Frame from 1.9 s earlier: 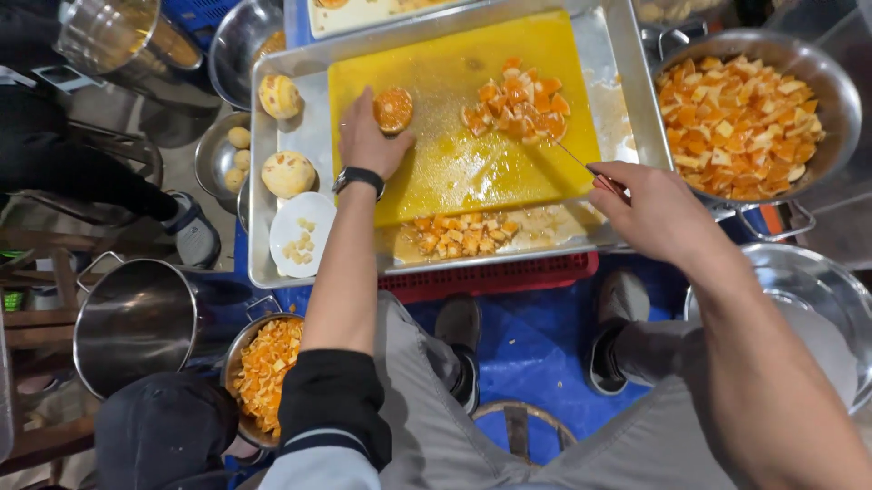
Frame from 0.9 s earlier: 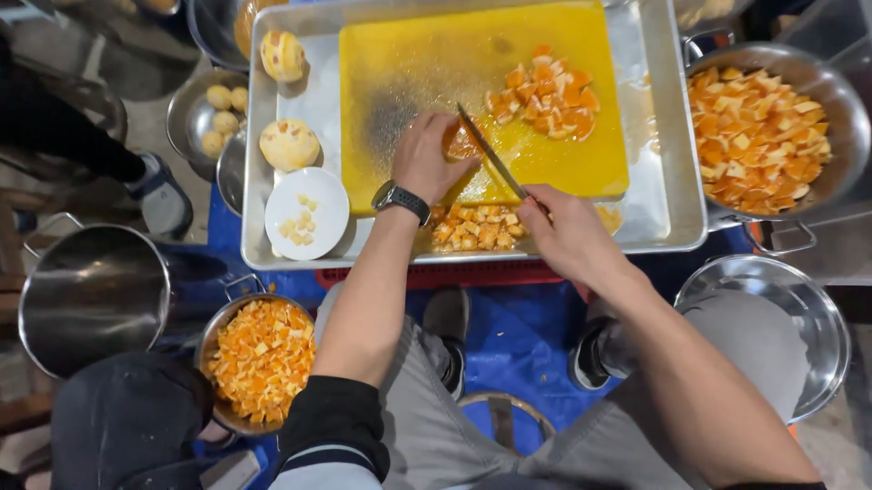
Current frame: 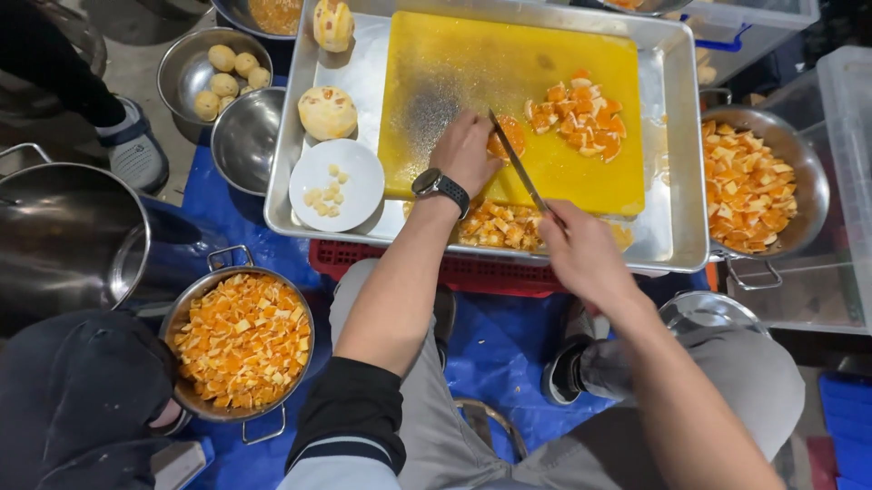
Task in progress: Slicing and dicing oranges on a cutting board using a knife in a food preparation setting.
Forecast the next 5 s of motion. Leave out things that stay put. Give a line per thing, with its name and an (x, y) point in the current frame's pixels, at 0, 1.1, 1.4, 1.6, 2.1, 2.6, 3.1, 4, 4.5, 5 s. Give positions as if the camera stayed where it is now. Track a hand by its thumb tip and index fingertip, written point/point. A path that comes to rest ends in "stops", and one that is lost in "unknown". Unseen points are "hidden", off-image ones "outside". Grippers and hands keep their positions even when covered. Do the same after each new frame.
red-handled knife: (534, 195) (599, 275) (572, 221) (559, 203) (551, 179) (543, 194) (552, 228) (547, 228) (658, 181) (647, 173)
thick round orange slice: (503, 137) (507, 153) (506, 151) (510, 150) (505, 147) (510, 144) (507, 144) (513, 136) (535, 132) hidden
left hand: (495, 164)/(487, 138) (482, 167)/(507, 140) (490, 175)/(498, 133) (509, 180)/(498, 130) (508, 176)/(498, 130) (510, 165)/(503, 130) (507, 169)/(499, 129) (502, 160)/(502, 129) (515, 161)/(504, 126) (534, 116)/(515, 81)
right hand: (546, 224)/(542, 213) (604, 293)/(597, 315) (574, 245)/(569, 240) (568, 224)/(563, 217) (556, 197)/(553, 191) (546, 212)/(541, 209) (559, 250)/(555, 247) (556, 250)/(552, 249) (657, 209)/(657, 193) (653, 188)/(638, 185)

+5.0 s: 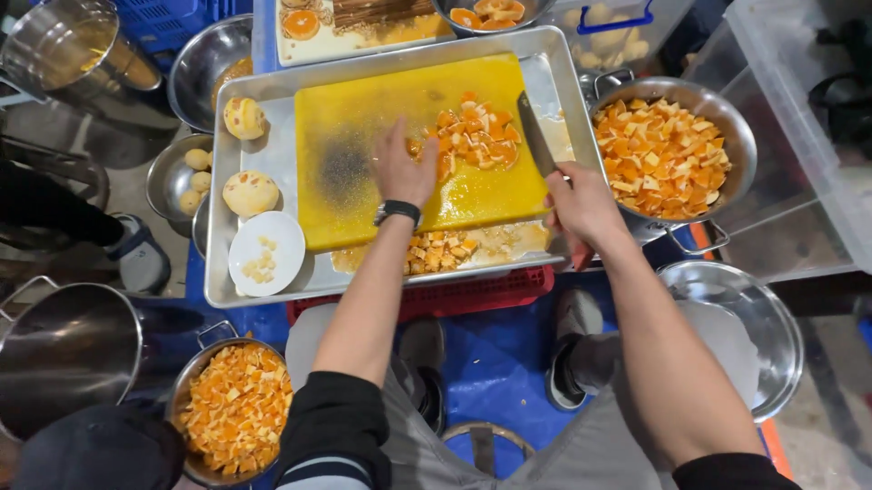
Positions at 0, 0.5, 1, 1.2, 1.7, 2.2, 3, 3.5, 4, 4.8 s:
red-handled knife: (546, 166) (510, 175) (479, 163) (503, 148) (660, 179) (675, 173) (541, 175) (525, 183) (496, 197) (587, 166)
bunch of diced orange pieces: (473, 137) (473, 112) (438, 102) (462, 74) (648, 108) (647, 142) hidden hidden hidden hidden
small bunch of diced orange pieces: hidden hidden hidden hidden (499, 117) (499, 117) (499, 117) (510, 137) (480, 120) (606, 49)
left hand: (434, 145)/(410, 120) (484, 126)/(463, 104) (443, 110)/(426, 89) (465, 84)/(449, 59) (643, 119)/(619, 99) (549, 96)/(535, 69) (459, 142)/(440, 106) (509, 162)/(472, 111) (467, 132)/(456, 120) (566, 75)/(562, 59)
right hand: (553, 178)/(546, 178) (520, 180)/(506, 181) (485, 164)/(472, 174) (511, 150)/(492, 153) (665, 187)/(653, 186) (661, 193)/(672, 178) (550, 198)/(543, 183) (532, 203)/(525, 198) (501, 202)/(493, 199) (592, 170)/(584, 163)

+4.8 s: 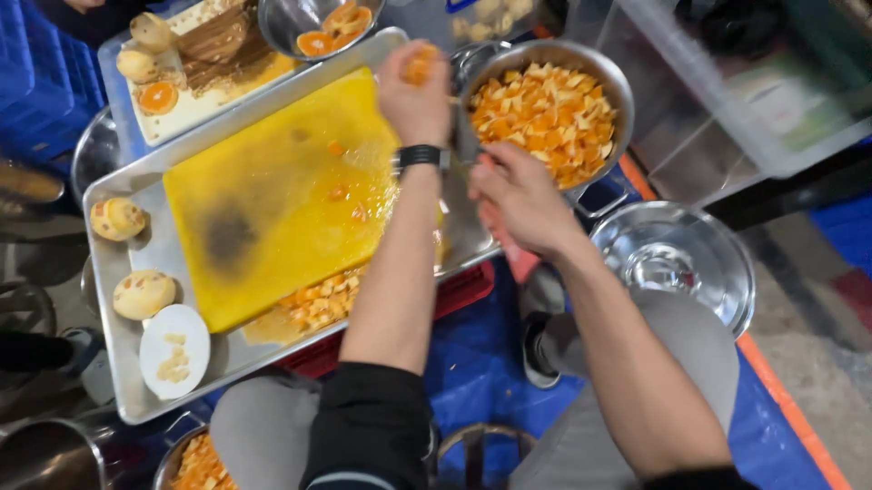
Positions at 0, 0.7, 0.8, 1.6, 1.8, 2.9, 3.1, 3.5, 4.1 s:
red-handled knife: (480, 170) (573, 139) (533, 143) (440, 227) (441, 226) (597, 133) (612, 131) (505, 196) (469, 248)
few orange bits: (345, 191) (345, 191) (347, 191) (365, 196) (367, 187) hidden hidden hidden hidden
left hand: (443, 66)/(430, 52) (433, 91)/(431, 81) (375, 117)/(374, 104) (381, 210)/(366, 180) (379, 201)/(367, 173) (534, 154)/(538, 144) (548, 134)/(551, 120) (445, 216)/(467, 153) (354, 270)/(357, 250)
right hand: (485, 175)/(477, 166) (574, 172)/(578, 155) (541, 179)/(542, 156) (457, 236)/(448, 227) (452, 233)/(443, 225) (613, 164)/(611, 141) (617, 162)/(623, 135) (524, 204)/(516, 223) (486, 254)/(506, 280)

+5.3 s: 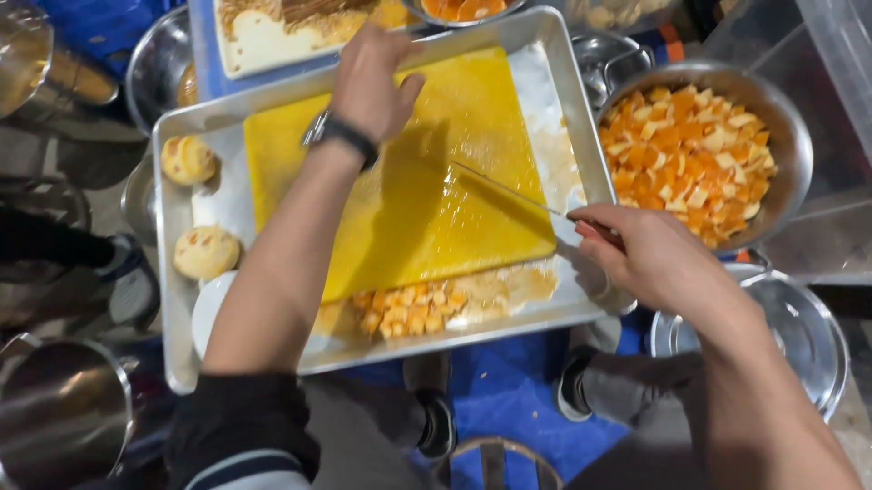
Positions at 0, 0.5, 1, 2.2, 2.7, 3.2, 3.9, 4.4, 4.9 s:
red-handled knife: (559, 214) (562, 200) (569, 209) (594, 203) (554, 227) (556, 266) (489, 242) (480, 236) (502, 282)
stack of orange slices: (463, 7) (468, 3) (472, 0) (448, 17) hidden hidden (336, 168) stops
right hand: (591, 249)/(578, 226) (589, 239)/(577, 208) (595, 250)/(585, 216) (604, 240)/(605, 212) (574, 258)/(565, 223) (569, 302)/(567, 267) (500, 261)/(500, 241) (486, 252)/(485, 238) (513, 307)/(514, 285)

